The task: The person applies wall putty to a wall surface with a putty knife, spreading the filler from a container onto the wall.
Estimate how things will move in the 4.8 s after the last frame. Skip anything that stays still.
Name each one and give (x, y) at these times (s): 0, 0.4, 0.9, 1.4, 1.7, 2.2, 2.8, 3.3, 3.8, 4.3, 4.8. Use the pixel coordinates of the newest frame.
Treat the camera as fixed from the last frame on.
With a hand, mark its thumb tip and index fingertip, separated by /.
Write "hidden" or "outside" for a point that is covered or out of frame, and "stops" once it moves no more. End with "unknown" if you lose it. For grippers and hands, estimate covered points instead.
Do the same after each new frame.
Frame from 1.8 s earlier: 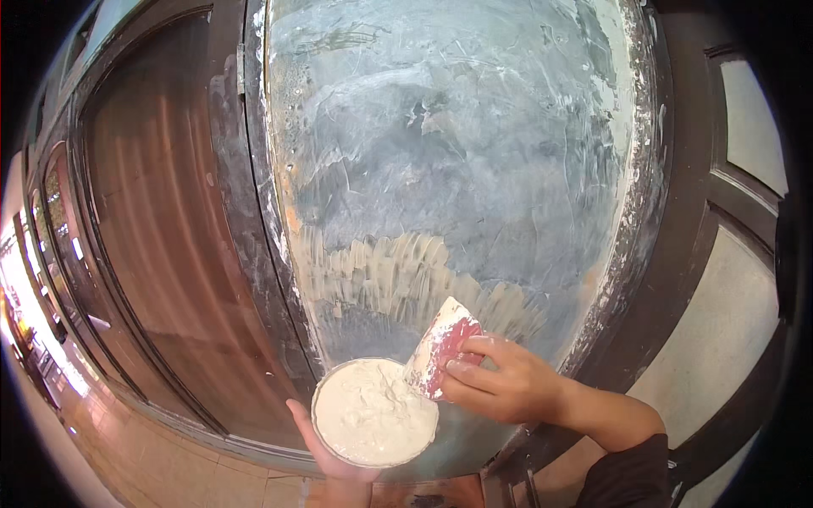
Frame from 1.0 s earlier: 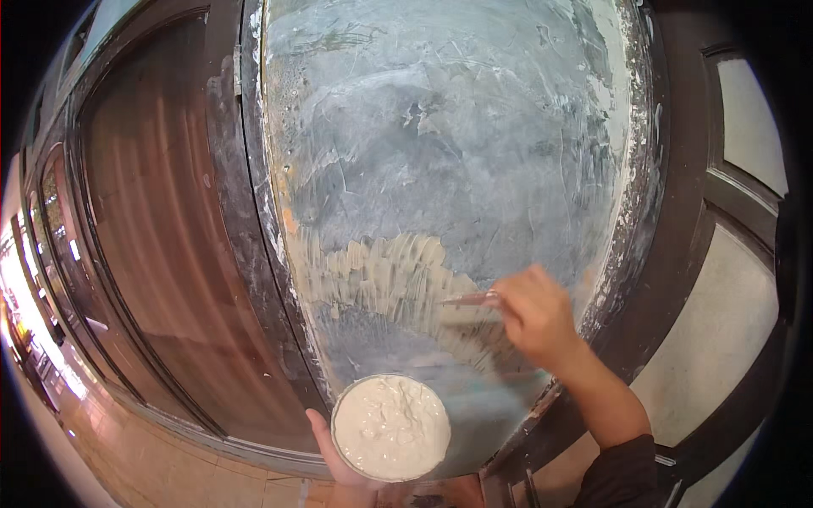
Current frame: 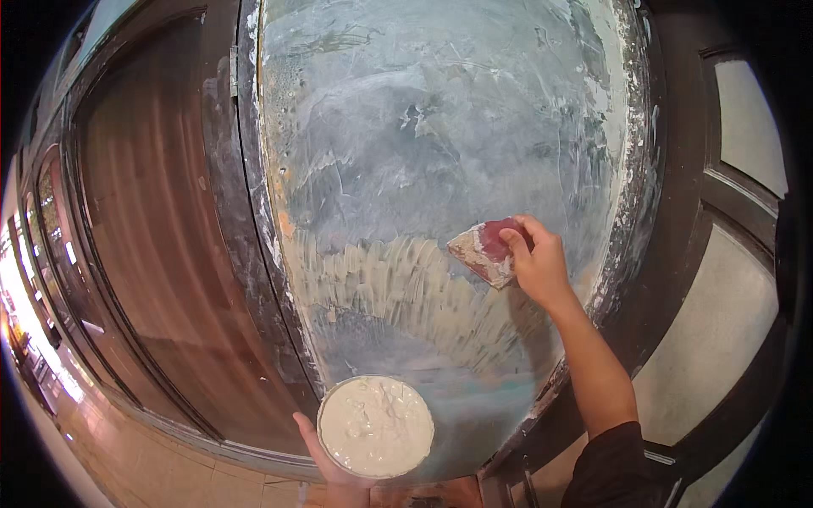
red putty scraper: (489, 250) (488, 247) (439, 362) (429, 364) (427, 362) (420, 355) (416, 348) (495, 279) (494, 259) (485, 271) (492, 270)
left hand: (292, 417)/(352, 387) (287, 414)/(348, 384) (280, 410)/(338, 376) (274, 416)/(332, 381) (274, 418)/(333, 381) (286, 415)/(349, 378) (306, 411)/(372, 380) (290, 418)/(348, 385) (284, 420)/(339, 386) (281, 426)/(335, 391) (281, 429)/(337, 395)
right hand: (501, 235)/(501, 228) (506, 228)/(505, 224) (458, 402)/(449, 391) (447, 408)/(438, 399) (442, 406)/(433, 396) (435, 399)/(427, 388) (435, 388)/(423, 375) (514, 267)/(518, 255) (508, 242)/(512, 232) stops

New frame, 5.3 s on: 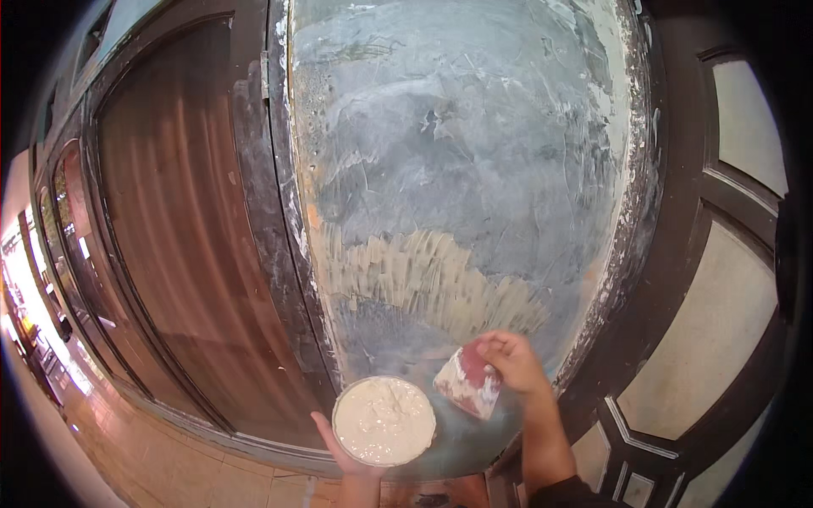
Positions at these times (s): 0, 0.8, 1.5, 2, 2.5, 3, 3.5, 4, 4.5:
round container of putty: (384, 420) (394, 429) (402, 446) (420, 453) (409, 447) (373, 438) (363, 442) (365, 429) (368, 429)
red putty scraper: (469, 378) (468, 412) (478, 415) (483, 413) (458, 398) (410, 390) (388, 394) (511, 280) (500, 253)
left hand: (309, 417)/(362, 388) (318, 426)/(371, 395) (326, 457)/(375, 411) (342, 463)/(394, 416) (329, 449)/(387, 409) (297, 430)/(357, 400) (292, 425)/(353, 405) (294, 428)/(348, 395) (301, 440)/(349, 398)
right hand: (475, 347)/(471, 345) (475, 389)/(468, 391) (497, 438)/(480, 434) (497, 446)/(482, 440) (474, 433)/(459, 425) (430, 426)/(410, 418) (412, 419)/(399, 411) (526, 265)/(529, 257) (512, 237)/(514, 228)

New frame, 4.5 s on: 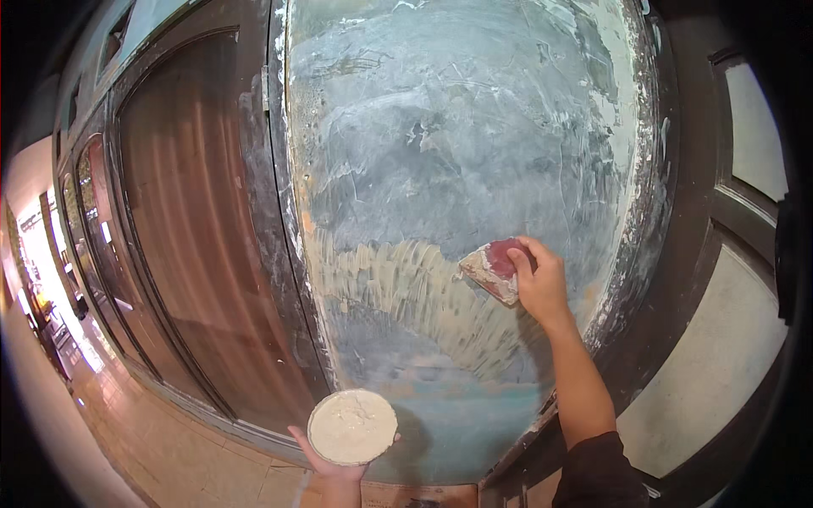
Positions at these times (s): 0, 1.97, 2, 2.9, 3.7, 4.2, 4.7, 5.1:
round container of putty: (352, 427) (383, 406) (383, 407) (383, 417) (371, 418) (373, 420) (373, 416) (378, 405)
red putty scraper: (495, 268) (460, 359) (460, 359) (504, 287) (500, 276) (505, 268) (508, 276) (485, 303)
left hand: (287, 429)/(338, 395) (302, 401)/(360, 368) (303, 401)/(362, 368) (300, 417)/(368, 375) (294, 419)/(350, 379) (293, 422)/(357, 380) (297, 417)/(353, 377) (298, 404)/(359, 367)
right hand: (509, 252)/(513, 243) (483, 393)/(464, 385) (483, 392)/(464, 384) (527, 287)/(526, 276) (519, 260)/(520, 252) (521, 254)/(524, 247) (526, 261)/(525, 255) (519, 300)/(513, 286)

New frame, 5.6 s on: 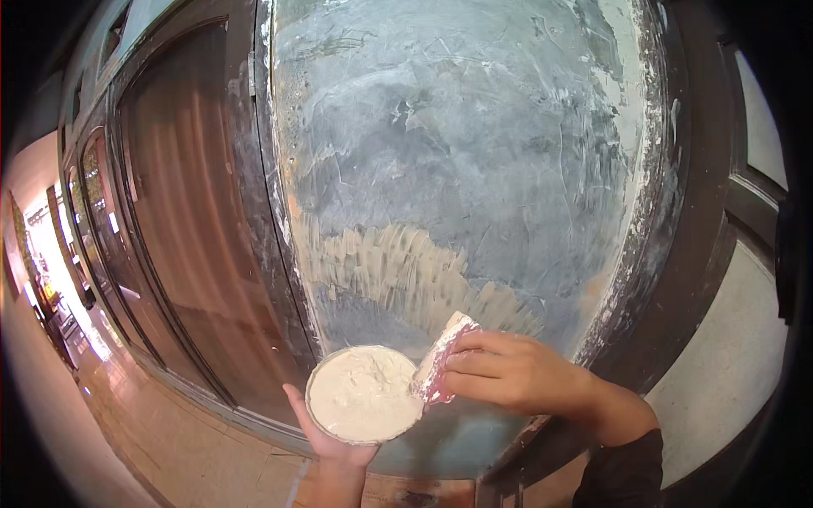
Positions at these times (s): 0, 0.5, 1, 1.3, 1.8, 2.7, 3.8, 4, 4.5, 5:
round container of putty: (365, 395) (372, 401) (384, 401) (388, 397) (392, 395) (373, 399) (369, 407) (369, 409) (372, 405) (362, 390)
red putty scraper: (460, 322) (444, 353) (457, 348) (467, 344) (478, 319) (507, 265) (496, 283) (517, 261) (525, 252) (448, 357)
left hand: (285, 387)/(347, 354) (287, 391)/(349, 357) (299, 388)/(364, 356) (305, 386)/(369, 355) (311, 384)/(378, 353) (296, 394)/(354, 358) (292, 403)/(351, 366) (291, 405)/(351, 367) (293, 398)/(358, 363) (282, 384)/(342, 350)

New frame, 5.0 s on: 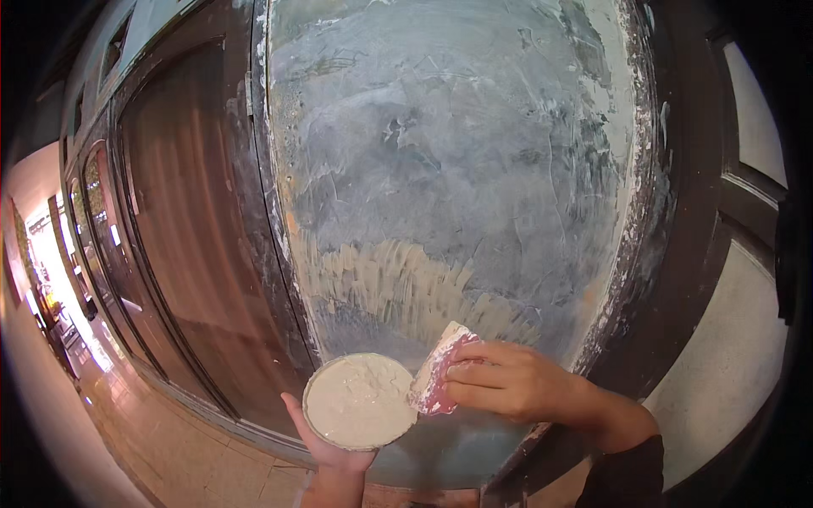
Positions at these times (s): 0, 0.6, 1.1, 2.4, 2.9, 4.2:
round container of putty: (361, 401) (365, 406) (376, 403) (378, 418) (376, 419) hidden
red putty scraper: (442, 368) (434, 361) (446, 351) (507, 286) (500, 297) (458, 377)
left hand: (282, 396)/(340, 363) (284, 401)/(339, 366) (296, 395)/(355, 364) (299, 407)/(354, 376) (297, 409)/(353, 378) unknown
right hand: (471, 400)/(449, 391) (459, 388)/(441, 379) (469, 373)/(456, 364) (523, 270)/(524, 267) (520, 275)/(521, 273) (487, 408)/(468, 399)

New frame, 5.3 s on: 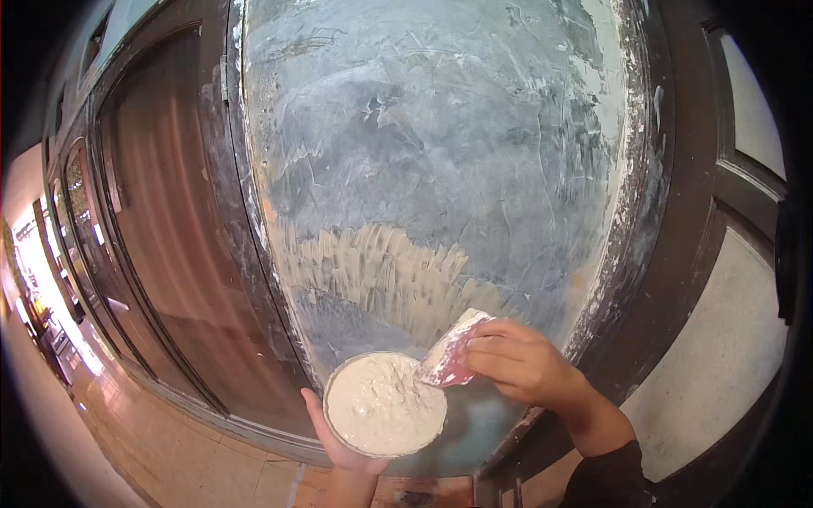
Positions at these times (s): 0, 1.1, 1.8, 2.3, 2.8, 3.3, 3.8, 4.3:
round container of putty: (385, 405) hidden (358, 410) (359, 402) (356, 401) (360, 404) (362, 402) (353, 397)
red putty scraper: (453, 349) (499, 275) (492, 282) (447, 357) (442, 371) (451, 375) (440, 372) (436, 350)
right hand: (485, 364)/(471, 359) (516, 260)/(517, 257) (510, 267)/(512, 265) (489, 370)/(474, 364) (474, 401)/(452, 394) (481, 396)/(464, 390) (470, 389)/(452, 387) (469, 373)/(450, 368)

